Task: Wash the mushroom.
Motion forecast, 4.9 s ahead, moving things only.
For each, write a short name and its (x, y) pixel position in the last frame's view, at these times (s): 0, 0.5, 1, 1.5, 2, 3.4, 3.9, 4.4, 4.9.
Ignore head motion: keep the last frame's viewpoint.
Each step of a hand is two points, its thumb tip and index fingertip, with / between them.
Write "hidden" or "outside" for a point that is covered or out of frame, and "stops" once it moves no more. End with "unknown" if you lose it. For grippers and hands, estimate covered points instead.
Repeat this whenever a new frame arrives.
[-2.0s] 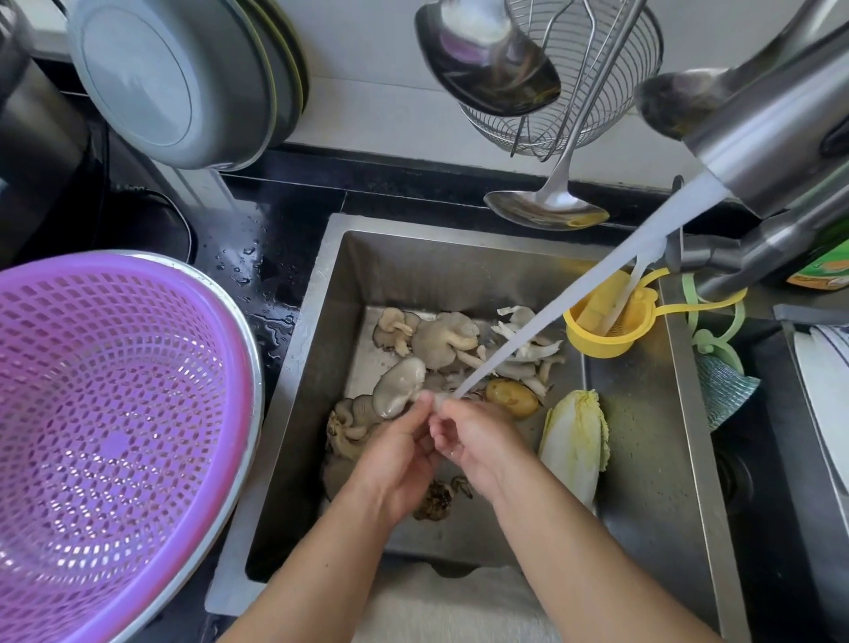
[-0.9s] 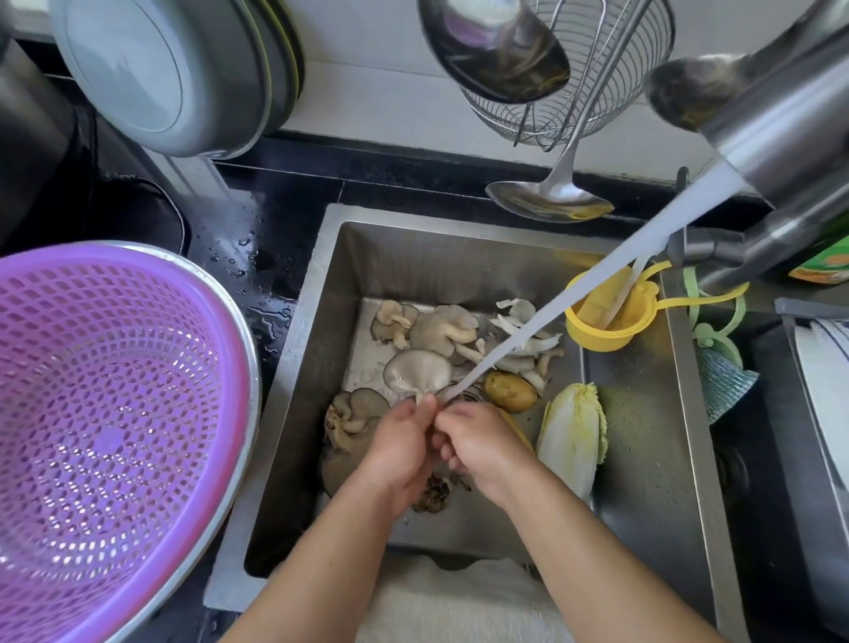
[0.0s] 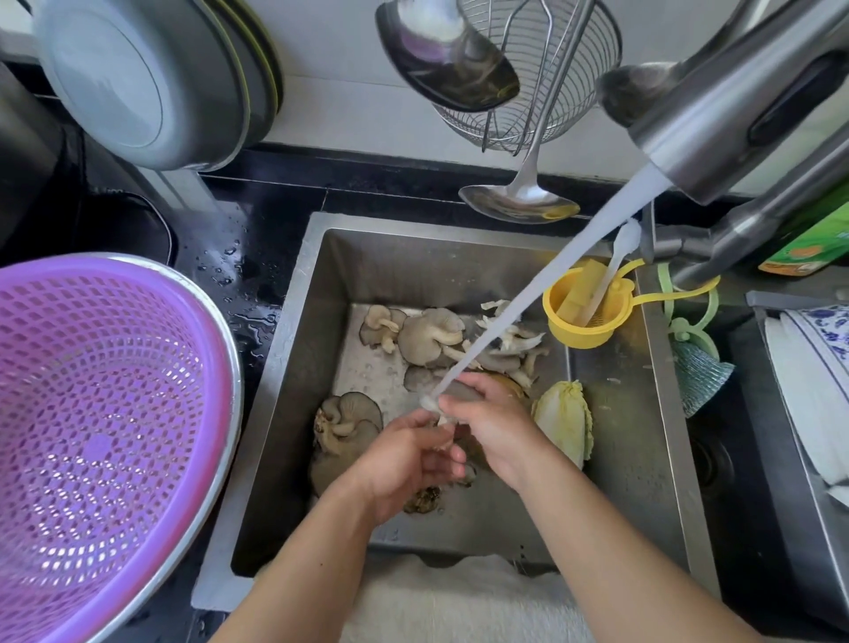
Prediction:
pale grey oyster mushroom: (448, 400) (422, 420) (415, 434) (435, 321) stops
large fan-shaped oyster mushroom: (337, 461) (337, 461) (337, 461) (355, 452) (376, 463) (359, 399) (405, 383) (433, 370) (412, 367)
grey oyster mushroom cluster: (346, 419) (346, 419) (346, 419) (344, 412) (384, 417) (323, 426) (358, 419) (366, 406) (366, 406)
left hand: (454, 431)/(460, 429) (429, 424)/(446, 398) (389, 419)/(401, 421) (347, 424)/(342, 425) (373, 425)/(353, 424) (382, 444)/(384, 434) (352, 433)/(329, 436) (422, 418)/(421, 423) (420, 407)/(411, 444)
right hand: (434, 394)/(439, 379) (416, 388)/(404, 394) (406, 431)/(401, 428) (458, 376)/(442, 335) (462, 433)/(447, 426) (372, 425)/(399, 389) (414, 403)/(410, 406) (418, 410)/(417, 408) (412, 410)/(409, 406)

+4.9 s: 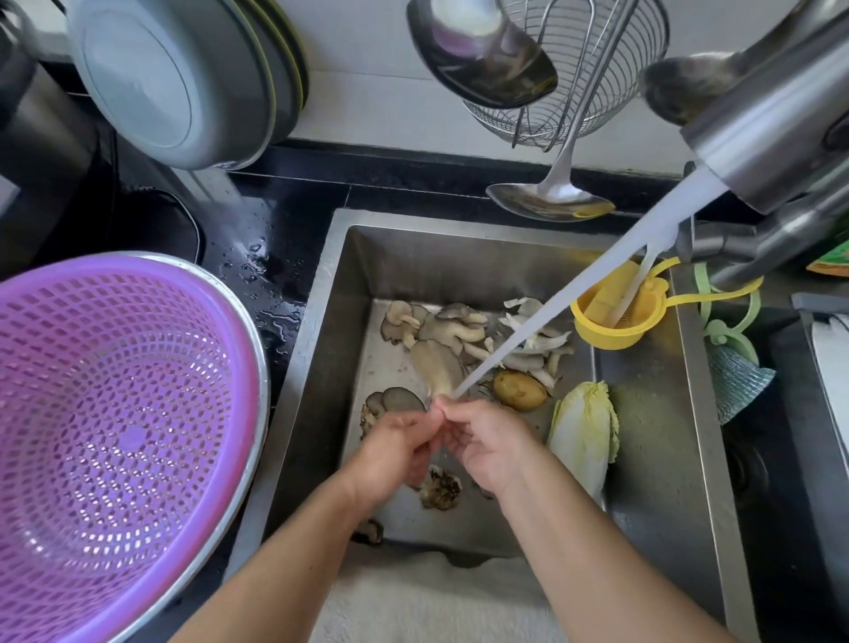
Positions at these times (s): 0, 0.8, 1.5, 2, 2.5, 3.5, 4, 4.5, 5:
large fan-shaped oyster mushroom: (436, 370) (437, 395) (450, 403) (484, 395) (491, 387) (508, 366) (450, 385) (441, 419) (442, 423)
left hand: (442, 407)/(433, 444) (437, 426)/(442, 459) (438, 418)/(445, 449) (437, 413)/(431, 419) (454, 420)/(449, 419) (433, 439)/(429, 439) (420, 400)/(445, 394) (427, 402)/(446, 408) (428, 400)/(441, 403)
right hand: (433, 409)/(431, 405) (449, 418)/(432, 429) (441, 396)/(419, 419) (454, 394)/(434, 402) (454, 396)/(435, 405) (463, 380)/(449, 382) (465, 411)/(449, 421) (453, 395)/(452, 399) (420, 422)/(428, 400)

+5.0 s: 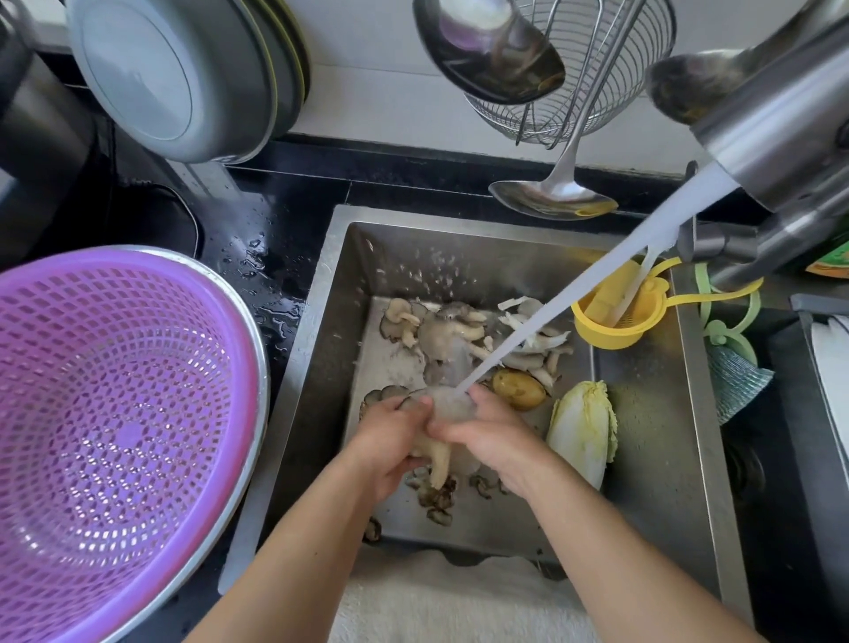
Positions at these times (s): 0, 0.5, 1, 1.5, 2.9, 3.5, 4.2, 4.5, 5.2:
large fan-shaped oyster mushroom: (442, 422) (447, 414) (480, 327) (491, 325) stops
grey oyster mushroom cluster: (381, 400) (381, 400) (392, 416) (403, 419) (386, 425) (385, 410) (367, 419) (386, 420) (376, 436)
bunch of small oyster mushrooms: hidden hidden hidden hidden (458, 446) (436, 410) (450, 433) (451, 454) (473, 445)
left hand: (428, 399)/(441, 401) (433, 408)/(412, 399) (385, 435)/(363, 421) (391, 430)/(386, 406) (414, 427)/(423, 427) (421, 426)/(424, 409) (391, 433)/(403, 420) (426, 432)/(428, 429) (414, 450)/(415, 448)
right hand: (420, 420)/(428, 398) (449, 414)/(442, 408) (483, 344)/(467, 319) (491, 407)/(487, 376) (439, 443)/(441, 400) (420, 422)/(426, 427) (454, 426)/(453, 431) (433, 422)/(431, 437) (460, 425)/(460, 438)

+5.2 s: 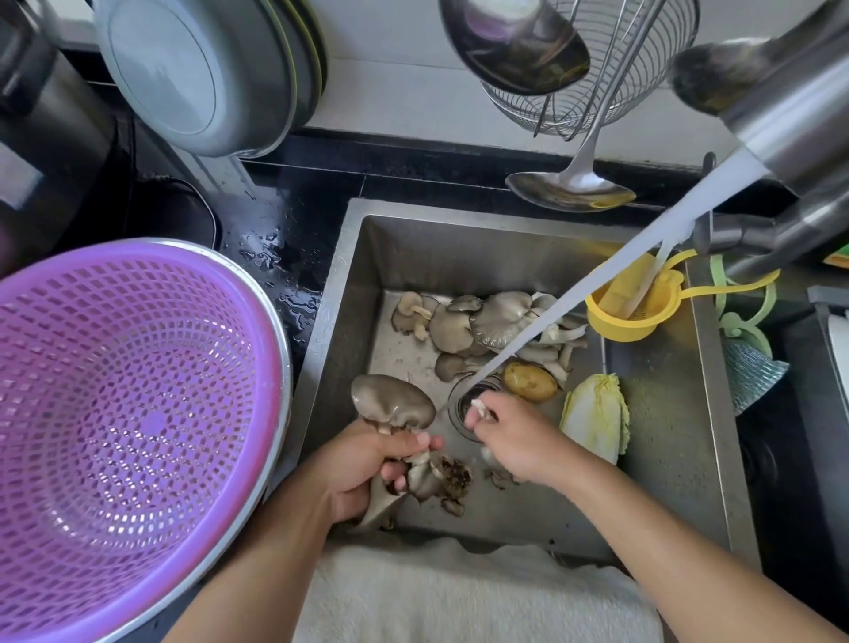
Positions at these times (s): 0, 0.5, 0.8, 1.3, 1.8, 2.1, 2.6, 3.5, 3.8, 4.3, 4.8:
grey oyster mushroom cluster: (395, 424) (409, 423) (391, 424) (404, 422) (397, 444) (395, 435) (383, 447) (396, 433) (398, 418) (428, 430) hidden
bunch of small oyster mushrooms: (487, 435) (479, 464) (523, 434) (472, 456) (479, 415) (458, 415) (449, 434) (465, 398) (456, 404) (463, 397) (475, 400)
left hand: (430, 440)/(430, 438) (445, 421)/(450, 438) (423, 429)/(424, 442) (436, 407)/(471, 416) (417, 414)/(421, 422) (416, 420)/(429, 413) (401, 421)/(409, 423) (404, 439)/(409, 421) (398, 424)/(401, 415) (410, 407)/(400, 398) (449, 383)/(466, 389)
right hand: (474, 415)/(474, 429) (438, 439)/(445, 466) (497, 426)/(490, 427) (441, 445)/(431, 445) (473, 404)/(463, 398) (443, 388)/(441, 398) (428, 405)/(429, 413) (478, 372)/(471, 374) (478, 385)/(472, 378) (481, 372)/(475, 364) (496, 379)/(485, 373)

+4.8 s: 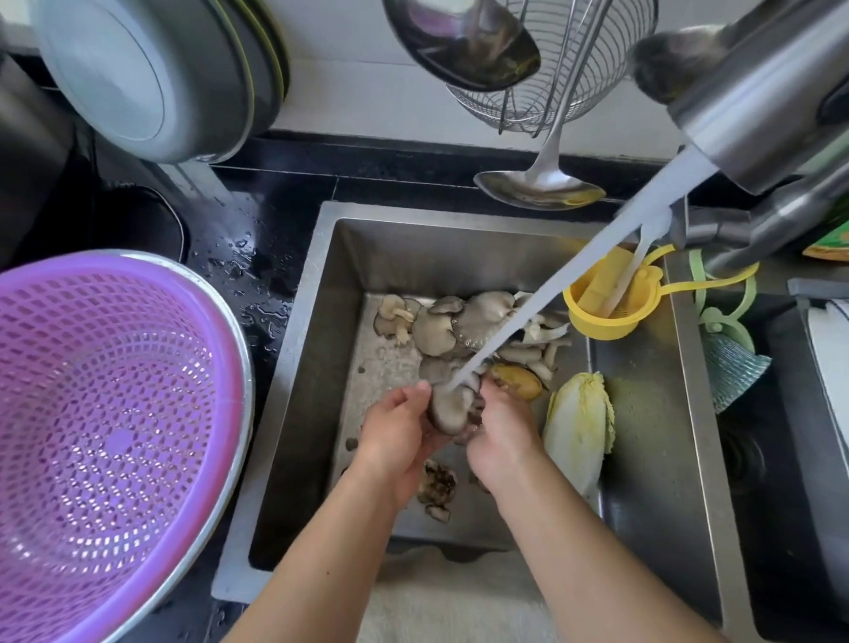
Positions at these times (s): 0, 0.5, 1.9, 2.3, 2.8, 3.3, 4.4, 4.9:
bunch of small oyster mushrooms: (455, 404) (455, 401) (444, 407) (427, 407) (429, 405) (437, 393) (416, 409) (430, 391)
left hand: (427, 388)/(445, 393) (429, 403)/(409, 381) (386, 406)/(406, 382) (431, 401)/(443, 402) (443, 408)/(447, 406) (444, 408)/(444, 407) (413, 379)/(433, 384) (427, 368)/(442, 369)
right hand: (476, 383)/(465, 377) (498, 367)/(489, 358) (458, 380)/(452, 384) (440, 389)/(431, 390) (443, 395)/(442, 400) (451, 397)/(469, 414) (488, 435)/(502, 455) (437, 414)/(430, 443)

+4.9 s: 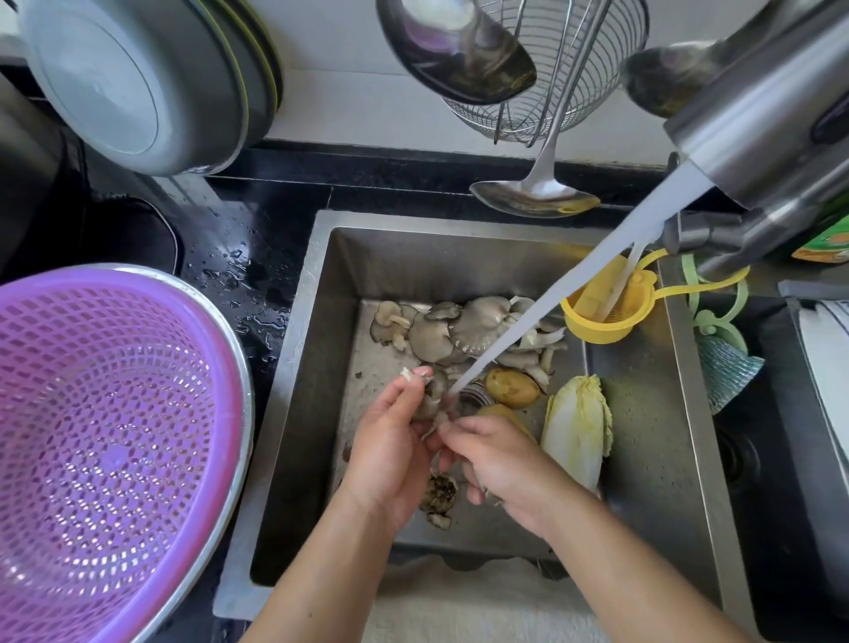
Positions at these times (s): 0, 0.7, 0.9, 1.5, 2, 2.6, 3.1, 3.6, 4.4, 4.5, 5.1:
bunch of small oyster mushrooms: (430, 399) (466, 408) (466, 412) (444, 421) (430, 417) (455, 418) (427, 392) (437, 411) (430, 396) (429, 396) (434, 382)
left hand: (427, 377)/(441, 377) (459, 417)/(474, 387) (462, 401)/(460, 401) (432, 407)/(434, 416) (419, 389)/(436, 403) (418, 391)/(431, 373) (416, 383)/(431, 395) (432, 408)/(441, 405) (447, 408)/(444, 402) (446, 412)/(441, 402) (439, 400)/(446, 418)
right hand: (437, 423)/(431, 452) (480, 406)/(497, 433) (472, 408)/(491, 431) (469, 412)/(457, 422) (483, 408)/(471, 425) (481, 409)/(468, 385) (436, 387)/(431, 371) (455, 394)/(447, 387) (458, 408)/(451, 416) (459, 406)/(451, 410) (458, 399)/(469, 424)

